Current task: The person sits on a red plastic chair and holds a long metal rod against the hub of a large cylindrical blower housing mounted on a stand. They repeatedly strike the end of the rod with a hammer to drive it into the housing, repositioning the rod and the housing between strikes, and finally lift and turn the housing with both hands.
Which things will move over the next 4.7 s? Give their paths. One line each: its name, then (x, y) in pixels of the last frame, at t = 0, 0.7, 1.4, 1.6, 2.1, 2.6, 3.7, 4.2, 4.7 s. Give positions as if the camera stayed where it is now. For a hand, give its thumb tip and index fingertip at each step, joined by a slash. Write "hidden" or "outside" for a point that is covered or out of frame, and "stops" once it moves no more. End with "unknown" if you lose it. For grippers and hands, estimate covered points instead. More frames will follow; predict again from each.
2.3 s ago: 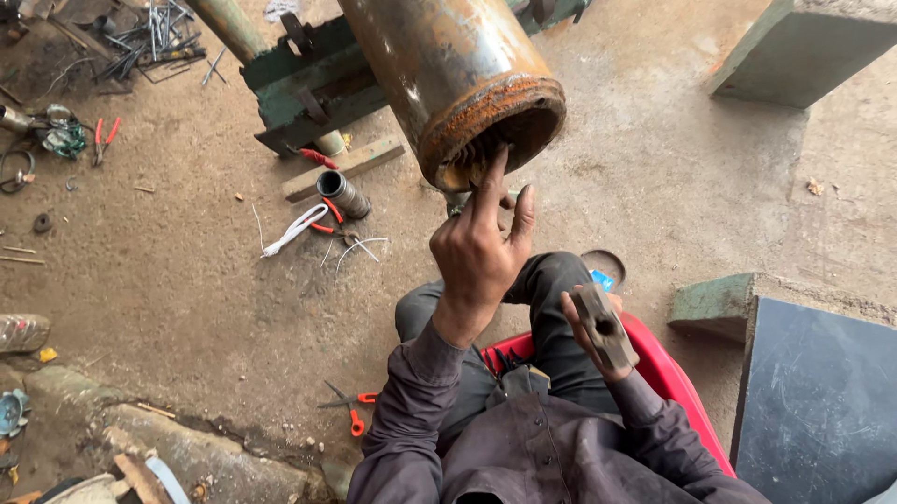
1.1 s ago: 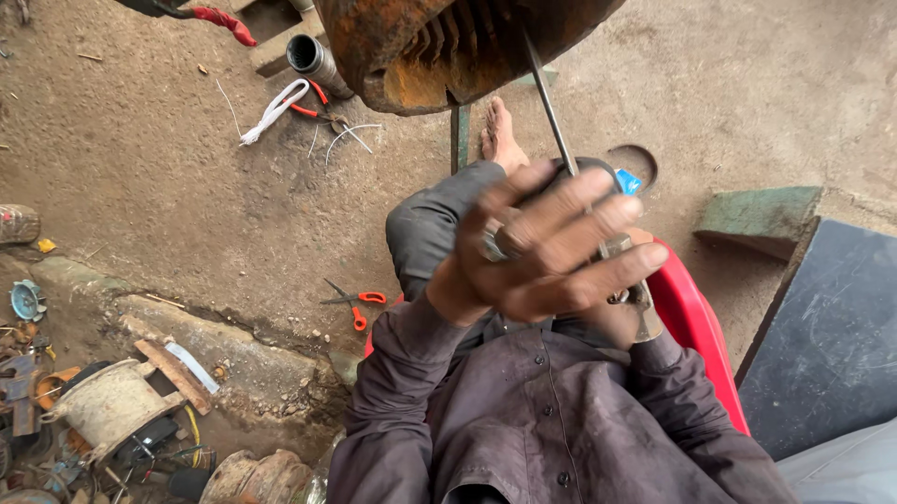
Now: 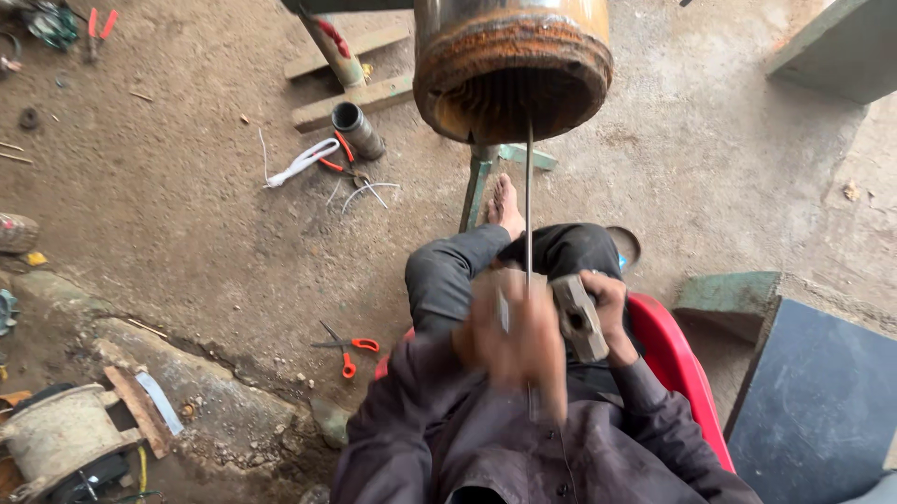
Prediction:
rusty cylindrical metal housing: (512, 59) (512, 59) (512, 59) (512, 59) (512, 59) (512, 59) (512, 59) outside outside
long thin metal rod: (528, 224) (523, 196) (535, 142) (550, 128) (555, 139) (547, 282) (541, 274) stops
steel hammer with dark handle: (579, 319) (583, 320) (599, 305) (589, 316) (601, 309) (580, 318) (506, 333) stops
left hand: (566, 406)/(538, 358) (569, 357)/(543, 320) (567, 208)/(551, 219) (590, 179)/(571, 188) (592, 210)/(579, 203) (605, 449)/(565, 409) (405, 222)/(384, 164) (430, 139)/(434, 33) (505, 94)/(530, 25)
right hand: (562, 295)/(577, 292) (562, 298)/(581, 294) (571, 277)/(571, 279) (566, 282)/(571, 284) (572, 277)/(573, 279) (560, 290)/(561, 280) (582, 237)/(581, 172) (534, 86)/(478, 60) (663, 56)/(596, 43)

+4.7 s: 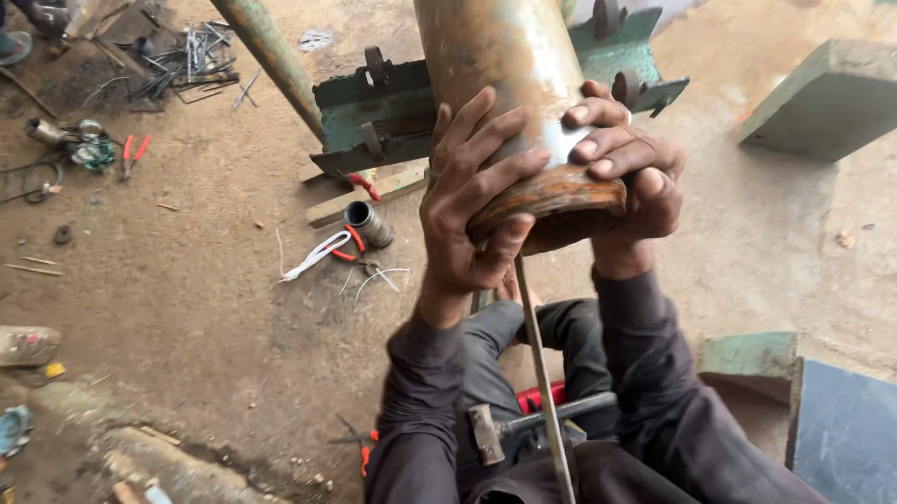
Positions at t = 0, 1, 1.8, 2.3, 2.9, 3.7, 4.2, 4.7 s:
rusty cylindrical metal housing: (512, 91) (516, 73) (547, 94) (528, 92) (515, 72) (544, 89) (502, 43) (498, 39)
green swivel cradle with rollers: (399, 112) (399, 112) (399, 112) (399, 112) (384, 120) (399, 141) (493, 179) (493, 179)
left hand: (516, 222)/(530, 162) (528, 231)/(530, 136) (546, 242)/(552, 144) (530, 184)/(516, 119) (515, 126)/(472, 84) (542, 103)/(473, 61) (570, 287)/(557, 252) (272, 67)/(282, 74)
right hand: (647, 181)/(587, 171) (654, 23)/(590, 56) (662, 43)/(609, 65) (615, 24)/(561, 54) (555, 59)/(511, 49) (581, 49)/outside (652, 70)/outside (734, 54)/(710, 61)

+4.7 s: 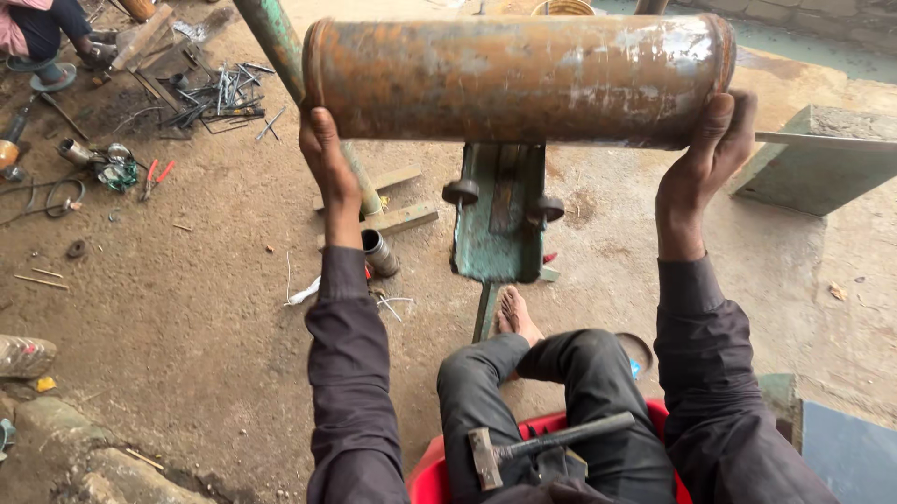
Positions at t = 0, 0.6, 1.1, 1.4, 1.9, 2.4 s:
green swivel cradle with rollers: (502, 196) (502, 196) (502, 196) (502, 196) (502, 196) (462, 177)
left hand: (314, 96)/(319, 104) (307, 102)/(309, 82) (308, 92)/(317, 87) (310, 118)/(324, 121) (443, 208)/(380, 173) (465, 242)/(429, 205)
right hand: (721, 104)/(700, 112) (727, 54)/(706, 95) outside/(710, 45) unknown

